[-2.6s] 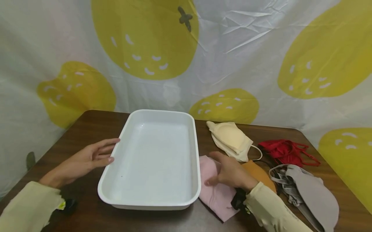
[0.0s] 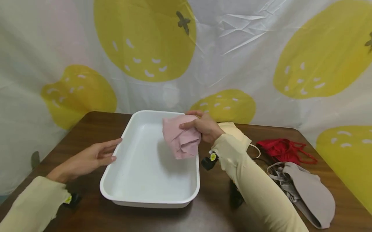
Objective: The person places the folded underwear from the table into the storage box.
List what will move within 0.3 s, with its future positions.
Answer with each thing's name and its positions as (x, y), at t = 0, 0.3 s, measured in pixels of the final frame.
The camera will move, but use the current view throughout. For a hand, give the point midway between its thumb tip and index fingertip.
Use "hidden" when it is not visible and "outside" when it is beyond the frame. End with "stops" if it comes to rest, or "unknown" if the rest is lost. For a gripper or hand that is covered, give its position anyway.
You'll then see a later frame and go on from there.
pink folded bra: (181, 136) (173, 133)
right hand: (185, 120) (176, 118)

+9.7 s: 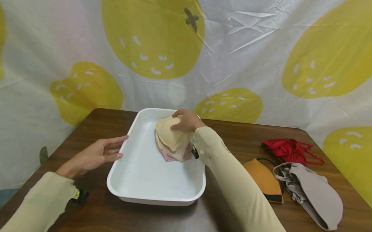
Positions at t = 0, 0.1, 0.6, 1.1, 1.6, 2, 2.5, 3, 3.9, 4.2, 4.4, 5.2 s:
orange bra with black trim: (264, 179) (264, 179) (264, 179) (264, 179) (264, 179) (264, 179) (264, 179) (264, 179) (264, 179) (264, 179) (259, 180) (258, 184)
right hand: (175, 122) (176, 123) (177, 124) (182, 121) (185, 123) (193, 125) (210, 142) (228, 150) (250, 159) (251, 163) (251, 164) (250, 167)

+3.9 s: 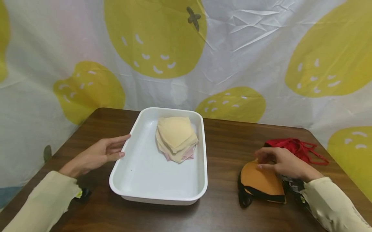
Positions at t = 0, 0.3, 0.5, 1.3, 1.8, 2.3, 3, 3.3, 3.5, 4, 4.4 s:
orange bra with black trim: (261, 180) (261, 180) (261, 180) (260, 182) (258, 181) (257, 177) (248, 164) (246, 156) (245, 149) (236, 139) (227, 134)
right hand: (252, 159) (254, 163) (254, 164) (252, 167) (250, 166) (252, 162) (248, 148) (247, 141) (245, 134) (238, 123) (230, 118)

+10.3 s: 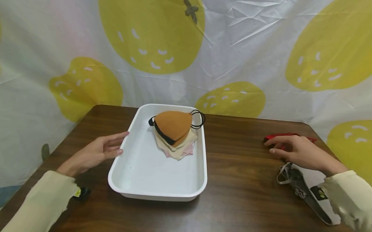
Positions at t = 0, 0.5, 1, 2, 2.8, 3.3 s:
grey folded bra: (314, 190) (314, 190) (314, 190) (318, 193) (318, 192) (323, 191)
right hand: (264, 147) (288, 156) (300, 166) (302, 169) (313, 179) (315, 174)

